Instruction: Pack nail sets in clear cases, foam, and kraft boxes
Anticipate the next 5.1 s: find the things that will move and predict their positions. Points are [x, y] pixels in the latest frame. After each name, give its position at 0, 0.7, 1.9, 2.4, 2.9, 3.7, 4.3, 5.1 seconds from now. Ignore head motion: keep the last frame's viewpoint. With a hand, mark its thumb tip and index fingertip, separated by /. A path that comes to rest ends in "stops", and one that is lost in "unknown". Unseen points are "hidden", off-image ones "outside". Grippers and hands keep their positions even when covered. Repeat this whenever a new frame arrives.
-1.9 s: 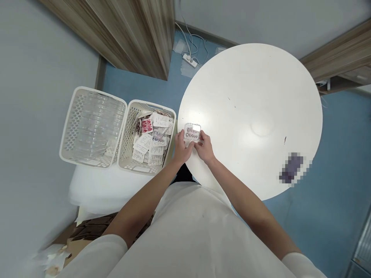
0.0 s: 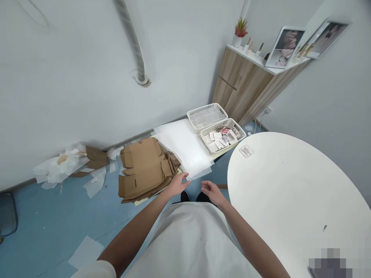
white foam sheet: [184, 147] [181, 143] [181, 140] [184, 147] [204, 159] [264, 198] [265, 194] [266, 192]
left hand: [191, 182]/[190, 176] [193, 153]/[191, 154] [191, 155]/[190, 156] [193, 163]/[190, 160] [208, 173]/[203, 167] unknown
right hand: [202, 188]/[201, 184] [196, 157]/[197, 151] [194, 148]/[191, 144] [204, 154]/[196, 147] [243, 191]/[238, 184] [286, 240]/[286, 233] [268, 235]/[268, 225] [302, 198]/[296, 193]

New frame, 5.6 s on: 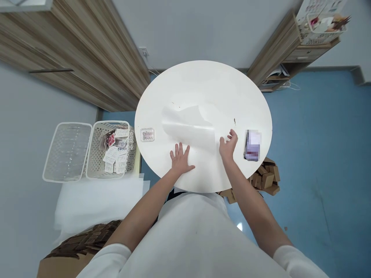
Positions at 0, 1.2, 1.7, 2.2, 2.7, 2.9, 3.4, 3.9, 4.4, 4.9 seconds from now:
clear case with nail set: [148, 135] [148, 135] [148, 135] [146, 135] [182, 152] [203, 161] [208, 166] [203, 173] stops
white foam sheet: [194, 147] [203, 138] [203, 132] [203, 132] [203, 132] [203, 132] [203, 132] [203, 139] [201, 143] [202, 140]
right hand: [222, 139]/[230, 130] [207, 162]/[211, 148] [176, 152]/[177, 140] [152, 148]/[152, 136] [190, 166]/[189, 151] [210, 176]/[208, 161] [212, 178]/[210, 163] [208, 184]/[206, 178] [205, 187]/[204, 184] [216, 174]/[214, 178]

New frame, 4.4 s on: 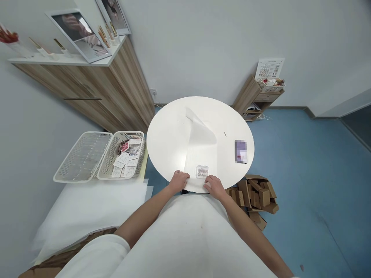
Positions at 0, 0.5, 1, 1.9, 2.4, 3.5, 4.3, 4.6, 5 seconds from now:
white foam sheet: [201, 150] [201, 148] [200, 150] [200, 155] [197, 159] [196, 157] [197, 160] [197, 168] [194, 164]
left hand: [185, 183]/[190, 180] [189, 171]/[188, 174] [188, 170]/[189, 166] [196, 182]/[201, 173] [194, 186]/[197, 179] [184, 167]/[182, 167] [192, 180]/[196, 172] [192, 181]/[193, 178] [188, 170]/[186, 171]
right hand: [205, 186]/[205, 183] [214, 173]/[213, 177] [212, 173]/[210, 172] [203, 186]/[203, 177] [203, 187]/[201, 181] [209, 167]/[208, 163] [201, 182]/[200, 174] [202, 184]/[199, 180] [202, 169]/[202, 170]

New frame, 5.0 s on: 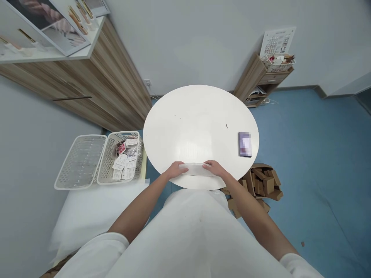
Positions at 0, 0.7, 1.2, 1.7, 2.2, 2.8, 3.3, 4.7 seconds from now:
white foam sheet: [195, 160] [197, 159] [196, 168] [193, 161] [194, 159] [195, 170] [193, 163] [191, 160]
left hand: [188, 169]/[187, 169] [194, 174]/[196, 162] [192, 182]/[195, 174] [184, 165]/[183, 166] [185, 166]/[183, 156] [193, 183]/[194, 173] [184, 166]/[183, 166] [195, 181]/[199, 168]
right hand: [204, 166]/[203, 167] [202, 172]/[201, 162] [200, 181]/[199, 175] [203, 164]/[202, 165] [205, 166]/[206, 157] [200, 184]/[199, 177] [202, 165]/[202, 165] [203, 166]/[205, 166]

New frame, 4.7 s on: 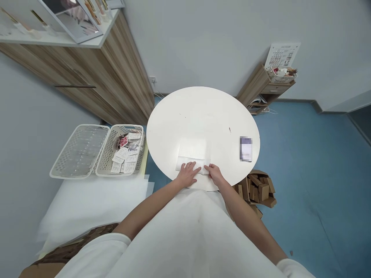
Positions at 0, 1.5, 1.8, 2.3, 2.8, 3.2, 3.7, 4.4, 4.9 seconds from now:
white foam sheet: [193, 160] [190, 163] [191, 164] [196, 162] [196, 162] [196, 162] [197, 173] [196, 166] [196, 165]
left hand: [196, 180]/[201, 169] [183, 167]/[178, 166] [184, 172]/[182, 173] [196, 176]/[195, 173] [195, 176]/[196, 169] [196, 177]/[198, 169] [199, 190]/[198, 174] [191, 170]/[190, 167] [190, 170]/[189, 167]
right hand: [205, 166]/[206, 167] [198, 179]/[197, 167] [198, 179]/[197, 167] [197, 178]/[197, 167] [198, 173]/[198, 167] [199, 181]/[198, 167] [201, 187]/[199, 177] [200, 162]/[201, 170] [199, 180]/[199, 169]

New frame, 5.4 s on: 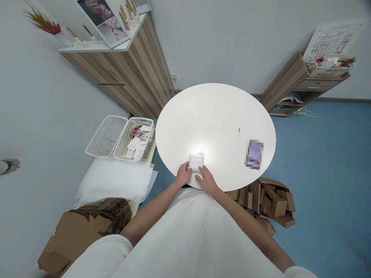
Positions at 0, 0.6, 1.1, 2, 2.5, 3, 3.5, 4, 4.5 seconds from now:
white foam sheet: [197, 162] [176, 147] [165, 137] stops
flat kraft box blank: [72, 239] [72, 239] [72, 239] [72, 239] [72, 239] [72, 239] [72, 239] [95, 233] [93, 231]
left hand: [191, 169]/[189, 162] [171, 157]/[169, 149] [160, 147]/[159, 138] [163, 155]/[158, 144] [171, 176]/[168, 169] [134, 205]/[134, 198] [100, 255]/[96, 250] [82, 265]/[93, 260] outside/[87, 268]
right hand: [196, 175]/[199, 167] [173, 160]/[179, 150] [161, 146]/[168, 140] [167, 155]/[172, 147] [176, 177]/[174, 169] [136, 197]/[137, 195] [97, 255]/[96, 252] [96, 258]/[99, 253] [87, 238]/[76, 229]

